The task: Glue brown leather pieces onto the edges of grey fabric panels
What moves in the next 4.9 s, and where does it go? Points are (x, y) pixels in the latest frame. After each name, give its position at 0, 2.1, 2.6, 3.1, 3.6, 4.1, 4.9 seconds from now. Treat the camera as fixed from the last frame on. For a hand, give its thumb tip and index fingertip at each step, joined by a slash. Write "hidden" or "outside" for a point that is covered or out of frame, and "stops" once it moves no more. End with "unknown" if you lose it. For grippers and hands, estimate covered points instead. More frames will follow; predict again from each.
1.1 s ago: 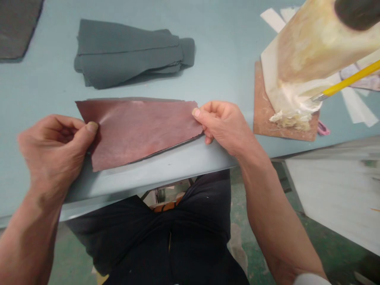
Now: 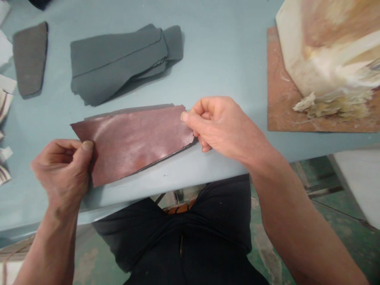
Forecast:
brown leather piece: (137, 142) (147, 140) (144, 140) (145, 139) (137, 141) (128, 143) (134, 145)
left hand: (91, 147)/(86, 149) (97, 146)/(92, 157) (101, 144)/(92, 156) (98, 144)/(93, 156) (100, 143)/(94, 155) (97, 147)/(92, 151) (97, 146)/(90, 150)
right hand: (179, 118)/(195, 129) (179, 123)/(204, 132) (183, 126)/(206, 136) (188, 125)/(206, 136) (184, 126)/(197, 137) (162, 124)/(193, 132) (179, 125)/(195, 131)

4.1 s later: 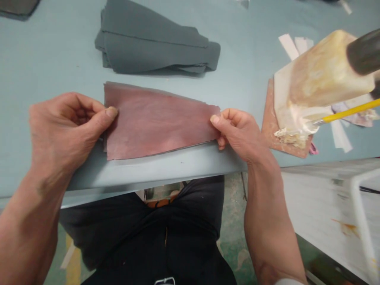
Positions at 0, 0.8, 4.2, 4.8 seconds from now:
brown leather piece: (159, 121) (163, 125) (175, 136) (173, 130)
left hand: (117, 115)/(108, 117) (118, 114)/(108, 115) (104, 117)/(94, 137) (107, 116)/(100, 134)

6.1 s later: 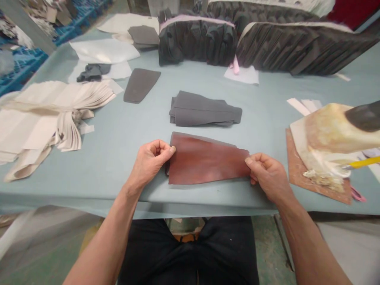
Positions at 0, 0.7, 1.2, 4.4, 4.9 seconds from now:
brown leather piece: (208, 160) (196, 183) (138, 193) hidden (183, 173)
yellow-handled glue brush: (363, 163) (363, 163) (363, 163) outside outside
left hand: (177, 149)/(168, 157) (142, 165)/(137, 174) (91, 162)/(82, 168) unknown
right hand: (244, 160)/(251, 167) (244, 201)/(254, 218) (176, 232)/(183, 244) outside outside

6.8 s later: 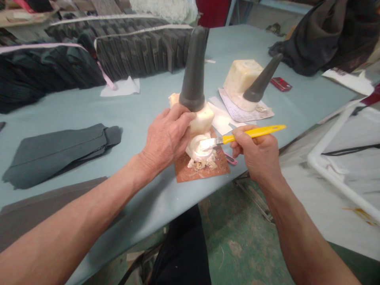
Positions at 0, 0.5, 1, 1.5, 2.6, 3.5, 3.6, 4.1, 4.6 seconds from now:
yellow-handled glue brush: (243, 135) (243, 134) (248, 136) (247, 136) (250, 139) (256, 145) (247, 146) (257, 151) (244, 149)
right hand: (232, 132)/(234, 136) (231, 132)/(232, 137) (240, 132)/(244, 136) (235, 131)/(237, 136) (237, 134)/(238, 139) (245, 144)/(243, 142) (235, 145)/(234, 145) (245, 146)/(245, 152) (235, 146)/(231, 145)

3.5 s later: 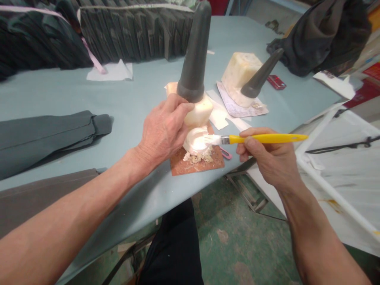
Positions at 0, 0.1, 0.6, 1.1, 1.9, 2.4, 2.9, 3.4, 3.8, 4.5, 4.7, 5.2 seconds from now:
yellow-handled glue brush: (254, 139) (245, 141) (254, 145) (241, 144) (247, 150) (242, 147) (237, 147) (261, 148) (247, 149) (241, 146) (255, 148) (251, 149)
right hand: (245, 138)/(241, 136) (235, 138)/(232, 139) (243, 141)/(242, 146) (232, 141)/(228, 140) (236, 152)/(232, 150) (233, 150)/(227, 149) (227, 153)/(223, 151) (255, 149)/(249, 145) (252, 145)/(242, 145) (239, 137)/(235, 145) (249, 141)/(246, 146) (244, 145)/(240, 145)

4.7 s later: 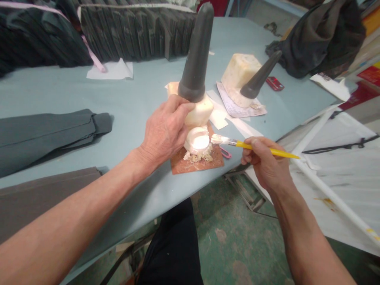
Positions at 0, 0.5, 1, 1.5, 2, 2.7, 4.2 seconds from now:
yellow-handled glue brush: (253, 147) (250, 148) (250, 148) (263, 162) (260, 173) (256, 156) (272, 151)
left hand: (180, 125)/(196, 112) (180, 125)/(196, 112) (180, 125)/(196, 111) (177, 123)/(192, 108) (179, 118)/(191, 108) (182, 118)/(198, 110) (179, 123)/(193, 110)
right hand: (248, 140)/(244, 145) (243, 144)/(239, 144) (243, 142)/(238, 144) (272, 156)/(258, 155) (267, 169)/(253, 168) (243, 147)/(242, 151) (259, 137)/(255, 147)

